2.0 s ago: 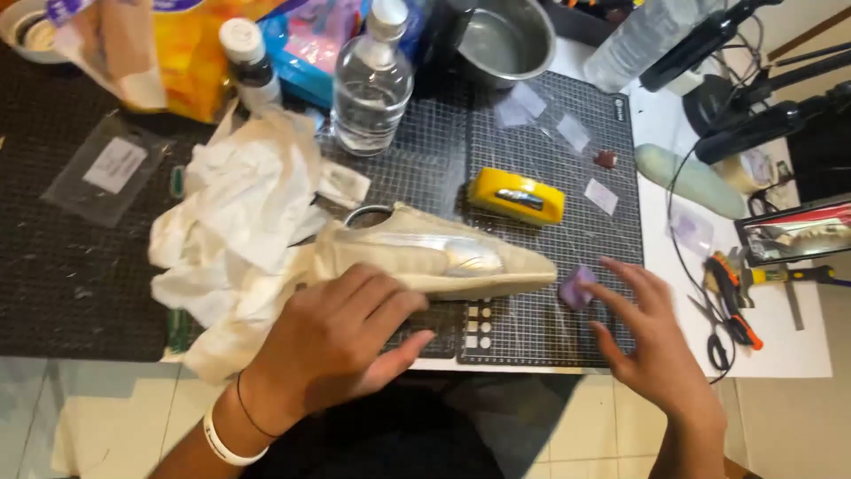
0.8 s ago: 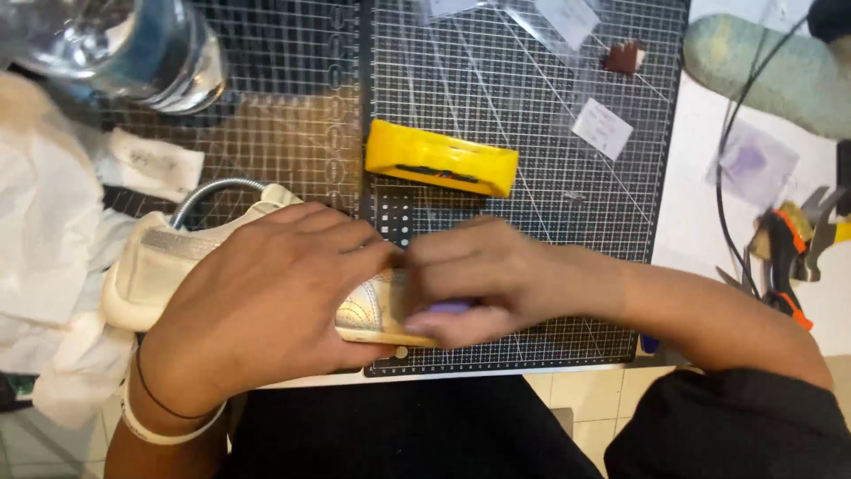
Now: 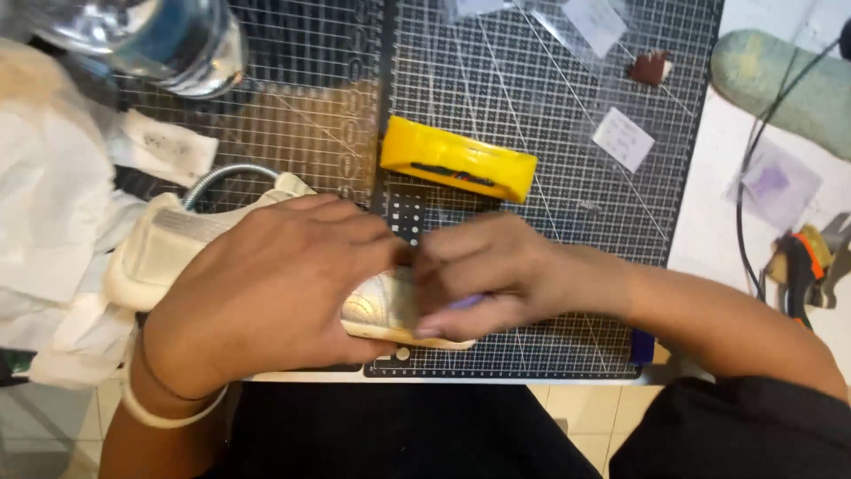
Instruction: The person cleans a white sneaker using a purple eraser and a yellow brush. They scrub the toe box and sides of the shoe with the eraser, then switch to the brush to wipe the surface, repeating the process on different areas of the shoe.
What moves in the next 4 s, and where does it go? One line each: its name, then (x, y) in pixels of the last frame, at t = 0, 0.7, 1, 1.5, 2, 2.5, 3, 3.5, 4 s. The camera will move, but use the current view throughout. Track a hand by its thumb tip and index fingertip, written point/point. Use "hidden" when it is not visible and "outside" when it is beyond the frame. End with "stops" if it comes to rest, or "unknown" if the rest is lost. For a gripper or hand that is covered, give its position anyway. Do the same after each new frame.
white sneaker: (286, 271) (282, 272) (275, 270) (271, 268) (270, 272) (269, 272) (266, 277) (276, 274) (276, 270)
purple eraser: (463, 303) (488, 320) (485, 294) (486, 291) (454, 304) (497, 288) (482, 297) hidden hidden
left hand: (398, 352)/(376, 289) (389, 357)/(393, 273) (382, 358)/(384, 274) (389, 350)/(384, 284) (387, 348)/(383, 287) (383, 355)/(382, 277) (386, 350)/(371, 292) (393, 353)/(370, 290) (400, 350)/(373, 302)
right hand: (424, 340)/(425, 321) (451, 358)/(450, 343) (457, 361)/(463, 347) (449, 351)/(455, 332) (406, 368)/(416, 345) (456, 346)/(450, 334) (442, 356)/(456, 342) (388, 327)/(396, 314) (368, 345)/(397, 330)

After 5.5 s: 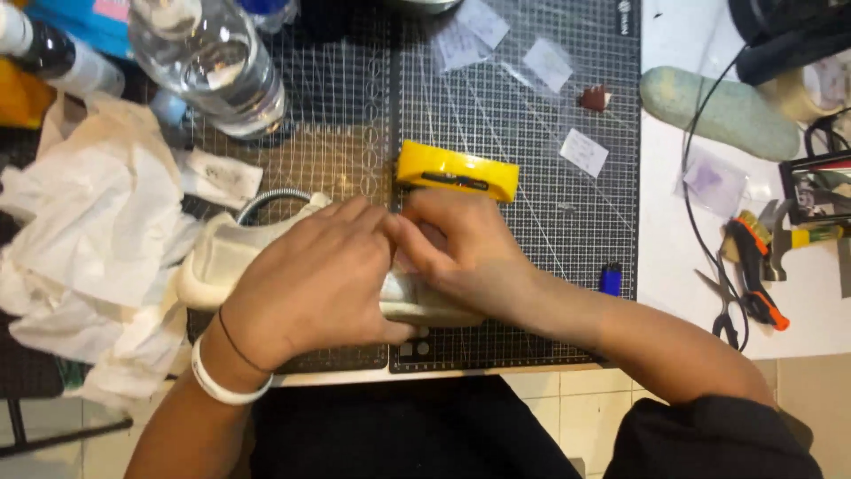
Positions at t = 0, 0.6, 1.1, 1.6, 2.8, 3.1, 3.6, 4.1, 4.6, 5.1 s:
white sneaker: (326, 270) (329, 264) (334, 264) (331, 280) (335, 261) (323, 259) (322, 258) (343, 302) (374, 345) (372, 297)
purple eraser: hidden (499, 274) (492, 274) (483, 261) (485, 268) (472, 267) (515, 272) (558, 277) (534, 314) (523, 272)
left hand: (413, 336)/(384, 265) (415, 336)/(391, 252) (421, 334)/(393, 252) (404, 341)/(391, 268) (430, 329)/(394, 258) (437, 327)/(391, 261) (431, 321)/(393, 255) (397, 346)/(408, 249) (470, 357)/(444, 270) (459, 326)/(440, 274)
right hand: (391, 222)/(420, 250) (461, 278)/(465, 291) (466, 254)/(475, 271) (451, 272)/(444, 273) (460, 329)/(466, 303) (439, 324)/(460, 298) (446, 315)/(462, 300) (561, 244)/(553, 269) (517, 342)/(532, 291) (531, 284)/(512, 249)

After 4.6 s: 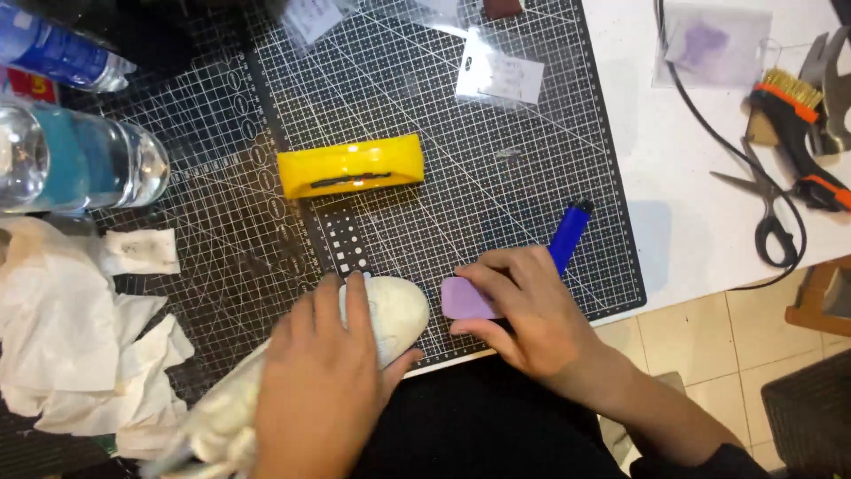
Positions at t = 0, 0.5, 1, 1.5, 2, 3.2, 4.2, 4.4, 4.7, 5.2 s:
white sneaker: (293, 379) (259, 341) (242, 344) (234, 346) (224, 347) (217, 350) (219, 348) (215, 353) (222, 355) (234, 358)
purple eraser: (468, 298) (418, 267) (403, 297) (397, 310) (397, 309) (384, 303) (364, 322) (354, 324) (389, 305) (356, 343)
left hand: (419, 355)/(354, 279) (375, 338)/(343, 288) (367, 341)/(327, 294) (364, 347)/(321, 290) (356, 340)/(317, 300) (355, 338)/(315, 287) (358, 349)/(316, 292) (372, 349)/(315, 299) (361, 354)/(321, 304) (371, 352)/(316, 310)
right hand: (454, 334)/(461, 272) (421, 283)/(409, 240) (400, 321)/(405, 268) (389, 335)/(398, 280) (390, 334)/(396, 275) (379, 327)/(387, 267) (366, 343)/(367, 284) (349, 360)/(360, 283) (399, 319)/(388, 270) (358, 374)/(352, 308)

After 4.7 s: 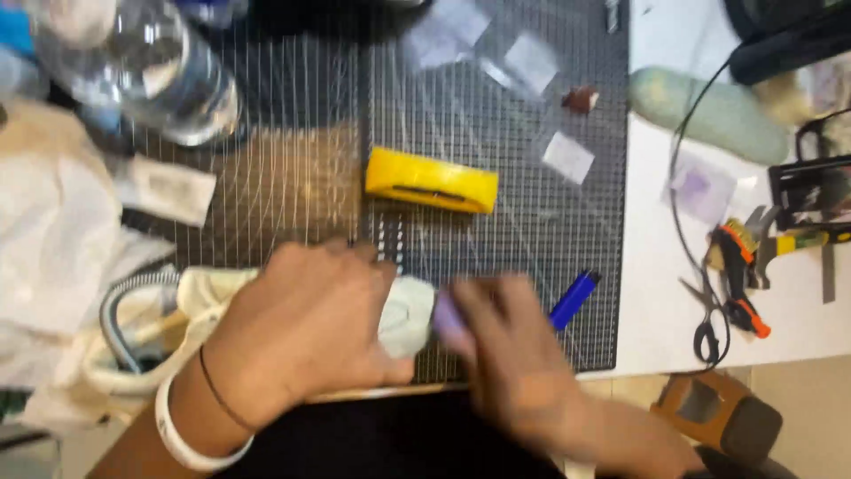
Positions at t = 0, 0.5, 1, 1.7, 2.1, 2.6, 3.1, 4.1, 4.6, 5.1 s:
white sneaker: (262, 330) (269, 337) (262, 340) (260, 341) (260, 333) (261, 324) (253, 328) (254, 311) stops
purple eraser: (449, 319) (440, 347) (423, 273) (452, 353) (462, 313) (460, 311) (455, 323) (452, 313) (444, 339) (449, 329)
left hand: (413, 360)/(372, 302) (420, 360)/(367, 307) (416, 361)/(371, 306) (409, 364)/(360, 310) (409, 370)/(349, 327) (406, 367)/(343, 325) (402, 367)/(342, 335) (399, 352)/(348, 308) (406, 355)/(360, 310) (399, 345)/(354, 308)
right hand: (454, 334)/(458, 287) (440, 377)/(438, 313) (420, 281)/(411, 263) (462, 383)/(454, 317) (465, 333)/(462, 287) (463, 326)/(455, 291) (459, 332)/(459, 297) (454, 328)/(452, 282) (444, 361)/(455, 303) (452, 351)/(458, 294)

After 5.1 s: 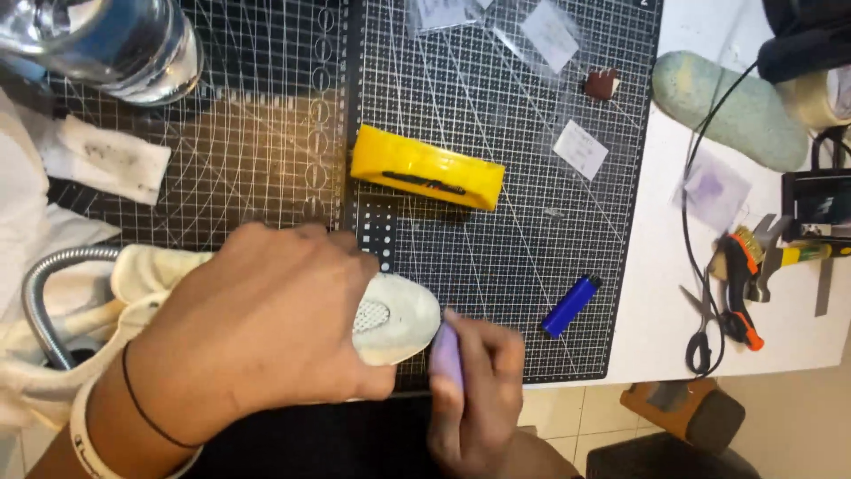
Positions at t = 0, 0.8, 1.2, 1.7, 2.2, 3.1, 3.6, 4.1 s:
white sneaker: (223, 326) (224, 327) (216, 327) (225, 342) (256, 413) (257, 374) (263, 407) (293, 413)
purple eraser: (445, 357) (464, 326) (430, 376) (436, 391) (528, 330) (441, 328) (440, 366) (539, 353)
left hand: (386, 370)/(336, 321) (384, 381)/(335, 323) (421, 387)/(332, 324) (402, 369)/(347, 313) (402, 395)/(403, 318) (360, 377)/(337, 287) (346, 343)/(355, 295) (413, 406)/(376, 292)
right hand: (449, 387)/(456, 314) (457, 336)/(480, 285) (405, 384)/(454, 334) (412, 415)/(440, 340) (520, 336)/(534, 287) (446, 340)/(431, 338) (443, 374)/(446, 338) (538, 372)/(533, 325)

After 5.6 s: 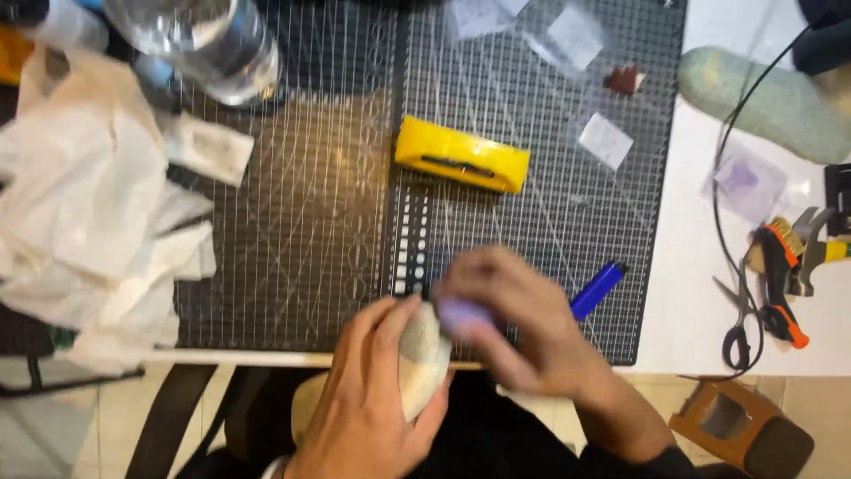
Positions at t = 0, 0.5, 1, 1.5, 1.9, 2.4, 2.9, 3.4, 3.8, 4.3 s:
white sneaker: (379, 392) (380, 390) (422, 352) (371, 377) (367, 373) (359, 371) (358, 377) (386, 372) (394, 382) (424, 415)
purple eraser: (464, 317) (469, 349) (492, 350) (460, 301) (442, 346) (426, 358) (428, 354) (458, 291) (464, 307) (530, 268)
left hand: (443, 374)/(412, 300) (439, 371)/(410, 292) (452, 334)/(427, 299) (442, 357)/(398, 274) (445, 371)/(410, 267) (420, 369)/(404, 264) (423, 364)/(401, 264) (441, 373)/(410, 268) (440, 370)/(411, 271) (461, 271)/(468, 251)
right hand: (457, 319)/(437, 297) (465, 362)/(445, 329) (482, 364)/(465, 319) (450, 304)/(440, 285) (430, 366)/(418, 319) (423, 373)/(428, 320) (432, 361)/(431, 321) (456, 310)/(444, 291) (458, 307)/(440, 281) (522, 271)/(510, 235)

